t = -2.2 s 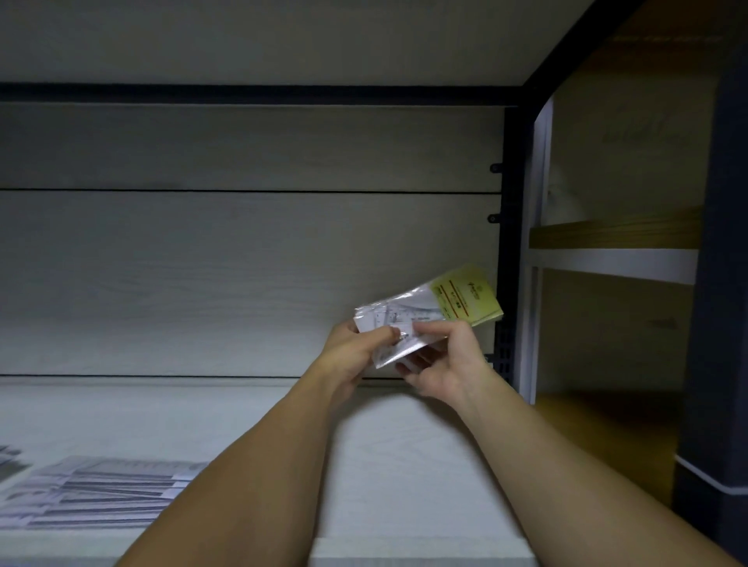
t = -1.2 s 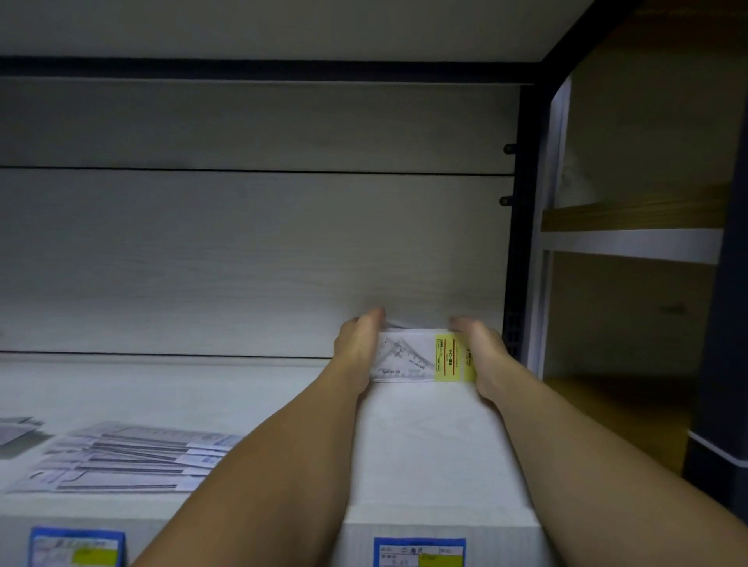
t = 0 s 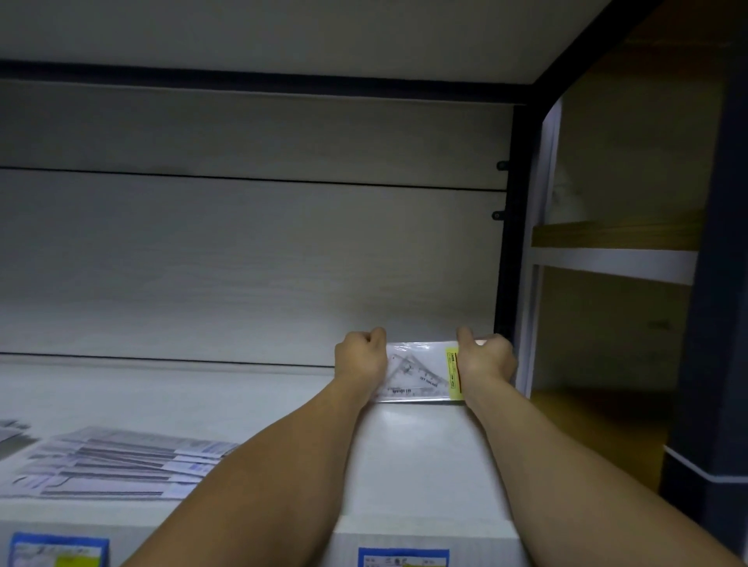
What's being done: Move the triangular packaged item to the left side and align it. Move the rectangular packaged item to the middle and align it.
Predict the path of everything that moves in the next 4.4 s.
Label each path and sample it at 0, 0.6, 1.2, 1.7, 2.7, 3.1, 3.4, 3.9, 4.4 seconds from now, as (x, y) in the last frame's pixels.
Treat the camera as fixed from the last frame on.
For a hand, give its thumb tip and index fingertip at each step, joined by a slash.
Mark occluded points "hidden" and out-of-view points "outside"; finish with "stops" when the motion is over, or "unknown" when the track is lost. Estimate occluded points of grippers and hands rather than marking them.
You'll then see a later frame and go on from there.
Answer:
stack of packaged set squares with yellow headers: (425, 372) (446, 354) (411, 314) (429, 311) (441, 430) (446, 442) (449, 443) (455, 460) (438, 463)
left hand: (373, 332)/(374, 354) (432, 380)/(429, 363) (421, 344)/(418, 332) (420, 339)/(420, 323) (399, 439)/(407, 442) (420, 463)/(417, 439) (382, 476)/(402, 440) (386, 495)/(409, 443) (368, 416)/(378, 376)
right hand: (465, 327)/(468, 349) (459, 293)/(474, 304) (408, 333)/(407, 318) (413, 332)/(417, 323) (456, 481)/(432, 412) (464, 479)/(439, 430) (494, 483)/(461, 436) (491, 498)/(459, 452) (384, 405)/(389, 369)

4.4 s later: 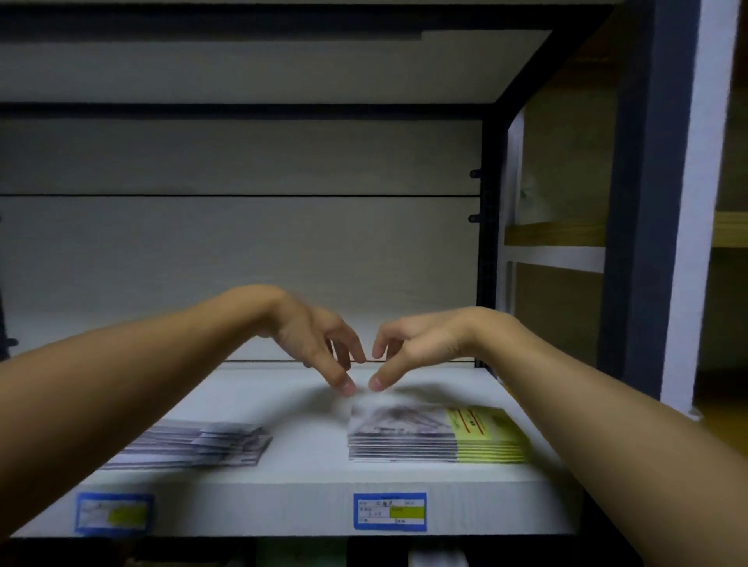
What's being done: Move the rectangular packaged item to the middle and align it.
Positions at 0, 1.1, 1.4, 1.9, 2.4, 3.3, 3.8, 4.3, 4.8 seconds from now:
stack of white packaged rulers: (181, 445) outside outside outside outside outside outside outside outside
left hand: (356, 395)/(367, 364) (98, 459)/(170, 412) (98, 465)/(139, 438) (102, 462)/(120, 449) (135, 376)/(147, 356) (230, 298)/(219, 313) (233, 292)/(213, 313) (244, 302)/(225, 313) (233, 294)/(245, 296)
right hand: (369, 386)/(376, 358) (219, 459)/(222, 424) (218, 467)/(227, 435) (220, 471)/(227, 454) (142, 426)/(183, 414) (158, 398)/(181, 370) (165, 394)/(183, 372) (169, 395)/(192, 377) (174, 380)/(197, 360)

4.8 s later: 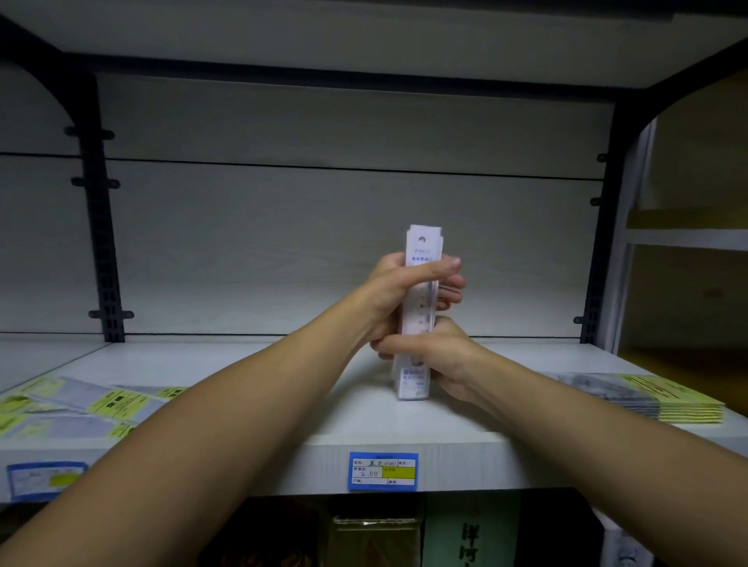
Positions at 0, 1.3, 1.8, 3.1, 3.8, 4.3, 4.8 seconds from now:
stack of white packaged rulers: (417, 312) (398, 292) (405, 329) (405, 381) (400, 379) stops
left hand: (457, 267)/(450, 269) (413, 254)/(418, 272) (368, 326)/(369, 305) (374, 389)/(369, 382) (365, 381)/(368, 378) (368, 387)/(366, 383) (355, 388)/(380, 375)
right hand: (377, 350)/(380, 332) (410, 330)/(412, 330) (434, 358)/(438, 341) (433, 395)/(428, 378) (432, 390)/(426, 376) (441, 395)/(436, 384) (436, 392)/(436, 380)

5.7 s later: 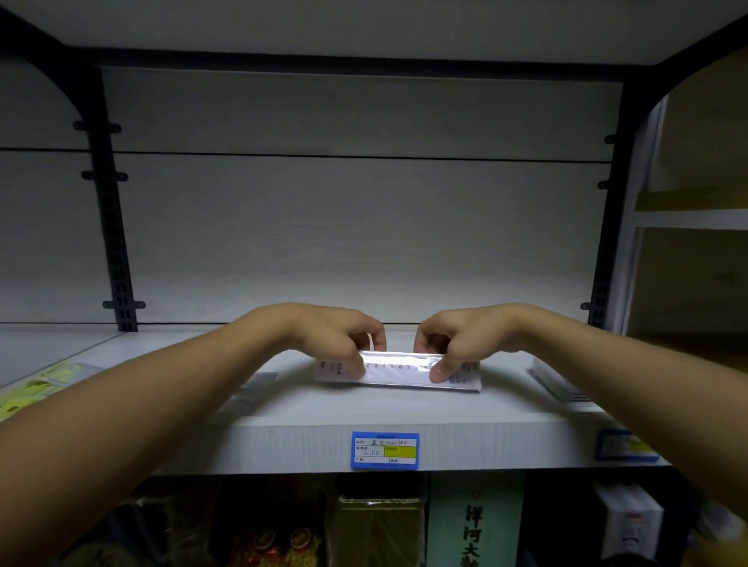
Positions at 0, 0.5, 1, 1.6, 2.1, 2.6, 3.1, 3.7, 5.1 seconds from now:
left hand: (363, 370)/(380, 356) (376, 368)/(373, 368) (314, 291)/(332, 324) (320, 303)/(351, 332) (349, 383)/(353, 358) (354, 343)/(337, 351) (321, 345)/(324, 360) (320, 363)/(323, 362) (342, 388)/(350, 372)
right hand: (432, 376)/(421, 362) (430, 358)/(428, 366) (487, 299)/(484, 324) (464, 301)/(442, 334) (463, 381)/(452, 355) (458, 341)/(471, 350) (479, 361)/(473, 361) (482, 365)/(480, 360) (476, 383)/(459, 363)

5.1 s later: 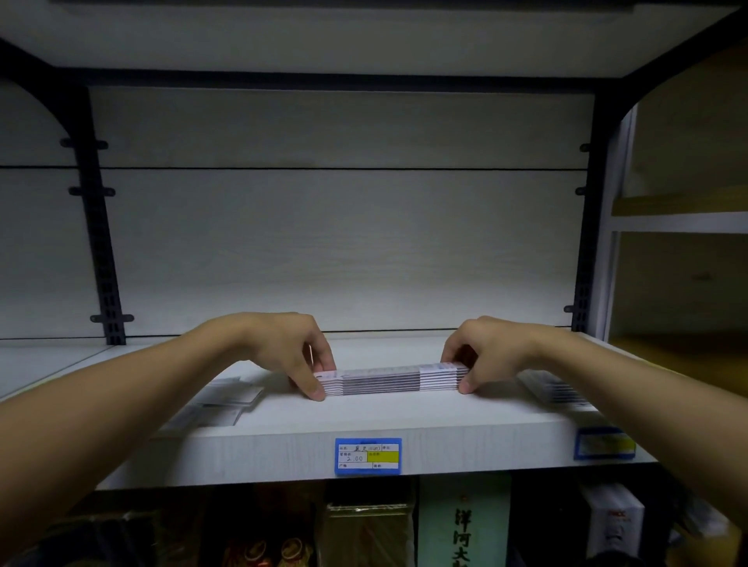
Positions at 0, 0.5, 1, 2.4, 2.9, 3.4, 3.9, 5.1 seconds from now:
stack of white packaged rulers: (389, 379) (398, 377) (406, 377) (183, 379) stops
stack of long yellow-labelled packaged rulers: (210, 404) (210, 404) (210, 404) (210, 404) (211, 403) (213, 399) (217, 396) (220, 382)
left hand: (327, 397)/(335, 381) (323, 396)/(335, 380) (326, 396)/(337, 381) (63, 421)/(147, 368) (72, 425)/(130, 388) (75, 426)/(127, 398) (77, 427)/(128, 394) (111, 400)/(160, 372)
right hand: (459, 388)/(444, 369) (463, 391)/(449, 374) (461, 395)/(452, 376) (138, 419)/(164, 372) (162, 426)/(174, 390) (170, 424)/(181, 398) (168, 421)/(176, 399) (136, 403)/(176, 380)

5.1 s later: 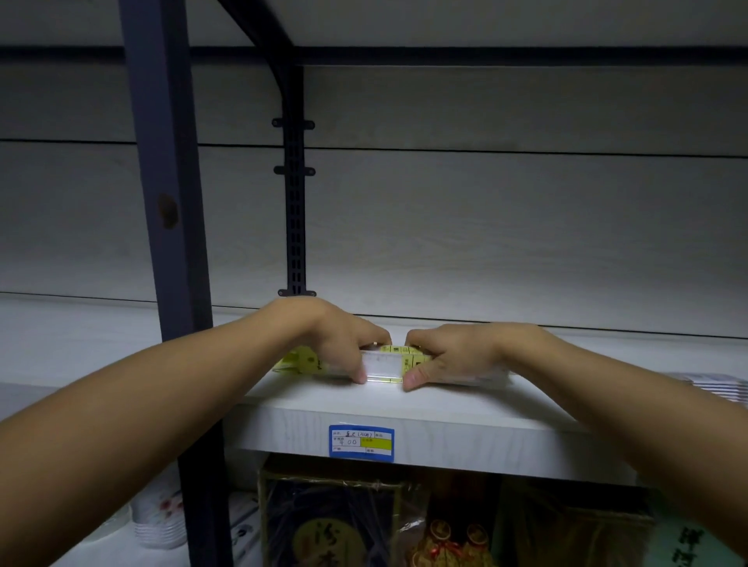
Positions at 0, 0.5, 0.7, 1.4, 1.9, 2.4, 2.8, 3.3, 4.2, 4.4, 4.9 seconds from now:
stack of long yellow-labelled packaged rulers: (392, 364) (390, 363) (391, 361) (401, 356) (399, 356) (402, 349) (423, 266) (435, 248) (429, 245) (425, 274) (425, 275)
left hand: (365, 377)/(388, 352) (374, 386)/(386, 359) (376, 374)/(381, 355) (385, 367)/(383, 350) (381, 366)/(381, 357) (380, 346)/(378, 344) (420, 250)/(357, 217) (472, 217)/(460, 229) (459, 224)/(456, 240) (451, 239)/(457, 232) (458, 245)/(461, 233)
right hand: (397, 383)/(412, 363) (399, 374)/(415, 362) (399, 368)/(414, 359) (416, 370)/(418, 352) (407, 369)/(418, 352) (415, 356)/(426, 349) (421, 285)/(422, 289) (406, 298)/(401, 288) (386, 313)/(387, 309) (391, 323)/(382, 320) (391, 320)/(377, 314)

